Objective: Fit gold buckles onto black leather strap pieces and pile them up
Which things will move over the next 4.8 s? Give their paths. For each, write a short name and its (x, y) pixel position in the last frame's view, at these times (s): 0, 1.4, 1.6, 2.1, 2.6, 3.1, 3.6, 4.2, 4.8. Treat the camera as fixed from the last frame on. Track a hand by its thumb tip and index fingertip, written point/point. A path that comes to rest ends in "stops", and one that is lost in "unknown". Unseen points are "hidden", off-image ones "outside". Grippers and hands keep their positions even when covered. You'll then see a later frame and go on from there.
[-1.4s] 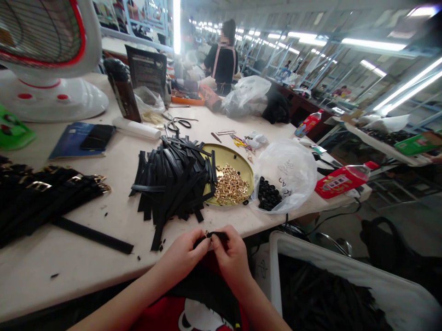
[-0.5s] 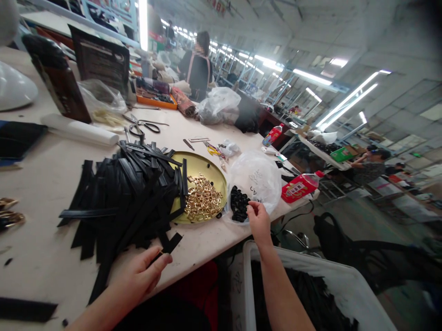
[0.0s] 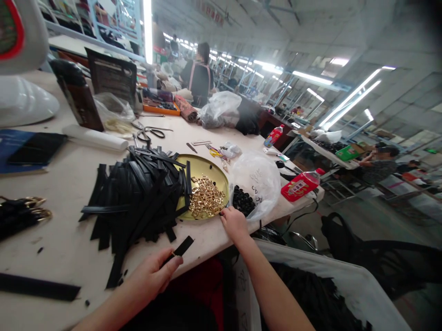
black leather strap with gold buckle: (174, 255) (182, 254) (176, 255) (173, 268) (171, 278) (170, 278) (173, 275) (180, 266) (186, 230)
small black keeper loop: (221, 213) (187, 252) (177, 254) (171, 272) hidden hidden hidden hidden hidden
left hand: (184, 259)/(179, 269) (181, 261)/(184, 253) (174, 256)/(171, 252) (174, 269)/(168, 274) (166, 293)/(170, 283) (163, 289)/(171, 285) (169, 282)/(166, 290) (181, 270)/(180, 281) (156, 212)/(156, 207)
right hand: (223, 217)/(221, 216) (189, 253)/(189, 249) (182, 258)/(186, 252) (174, 271)/(174, 267) (182, 267)/(187, 267) (178, 267)/(182, 265) (179, 267)/(183, 265) (187, 264)/(186, 260) (210, 230)/(212, 221)

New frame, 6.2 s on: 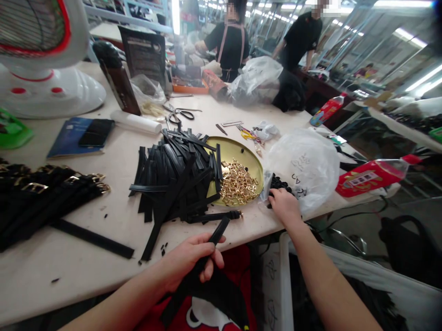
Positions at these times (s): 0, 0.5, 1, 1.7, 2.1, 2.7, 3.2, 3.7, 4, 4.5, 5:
black leather strap: (199, 265) (197, 269) (205, 273) (205, 274) (205, 261) (194, 251) (210, 247) (211, 252) (225, 258) (226, 260) (222, 263)
small black keeper loop: hidden hidden (248, 225) (242, 234) (241, 231) (243, 234) (237, 235) (243, 236) (241, 242) (242, 246) (236, 258)
left hand: (218, 247)/(225, 243) (214, 255)/(221, 245) (223, 255)/(232, 251) (223, 256)/(235, 249) (221, 241)/(229, 246) (218, 245)/(220, 233) (217, 247)/(222, 242) (228, 254)/(230, 251) (233, 263)/(235, 282) (230, 268)/(229, 283) (227, 270)/(223, 294)
right hand: (270, 197)/(270, 192) (271, 194)/(271, 193) (252, 227)/(248, 216) (245, 233)/(244, 227) (239, 235)/(240, 233) (241, 237)/(243, 239) (239, 236)/(239, 238) (245, 239)/(243, 241) (245, 245)/(242, 248) (247, 247)/(243, 253) (240, 262)/(240, 254)

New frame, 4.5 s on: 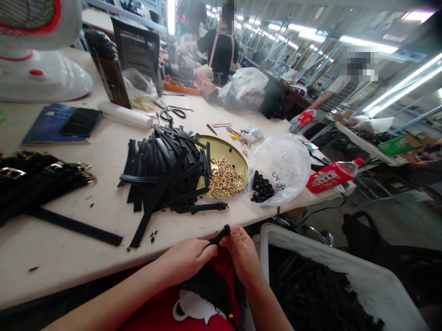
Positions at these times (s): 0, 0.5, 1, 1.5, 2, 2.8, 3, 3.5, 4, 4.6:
black leather strap: (213, 242) (209, 244) (208, 240) (199, 244) (195, 249) (192, 254) (191, 255) (199, 247) (200, 241) (199, 239)
small black keeper loop: (227, 229) (222, 239) (211, 239) (218, 233) stops
left hand: (217, 247)/(216, 261) (214, 249)/(210, 272) (208, 244)/(207, 257) (203, 248)/(214, 247) (205, 249)/(214, 247) (201, 251)/(213, 244) (200, 251)/(213, 245) (208, 246)/(210, 254) (207, 241)/(214, 244) (205, 241)/(212, 245)
right hand: (232, 229)/(228, 235) (225, 241)/(226, 237) (214, 242)/(208, 233) (222, 231)/(224, 228) (216, 237)/(217, 241) (217, 238)/(218, 243) (218, 238)/(218, 244) (221, 235)/(221, 240) stops

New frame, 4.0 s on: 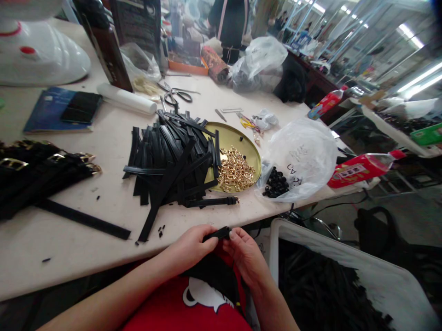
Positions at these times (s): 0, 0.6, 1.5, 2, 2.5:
black leather strap: (209, 238) (208, 236) (189, 283) (190, 284) (208, 246)
left hand: (217, 240)/(224, 242) (215, 239)/(221, 242) (217, 256)/(230, 246) (217, 259)/(230, 248) (222, 238)/(222, 249)

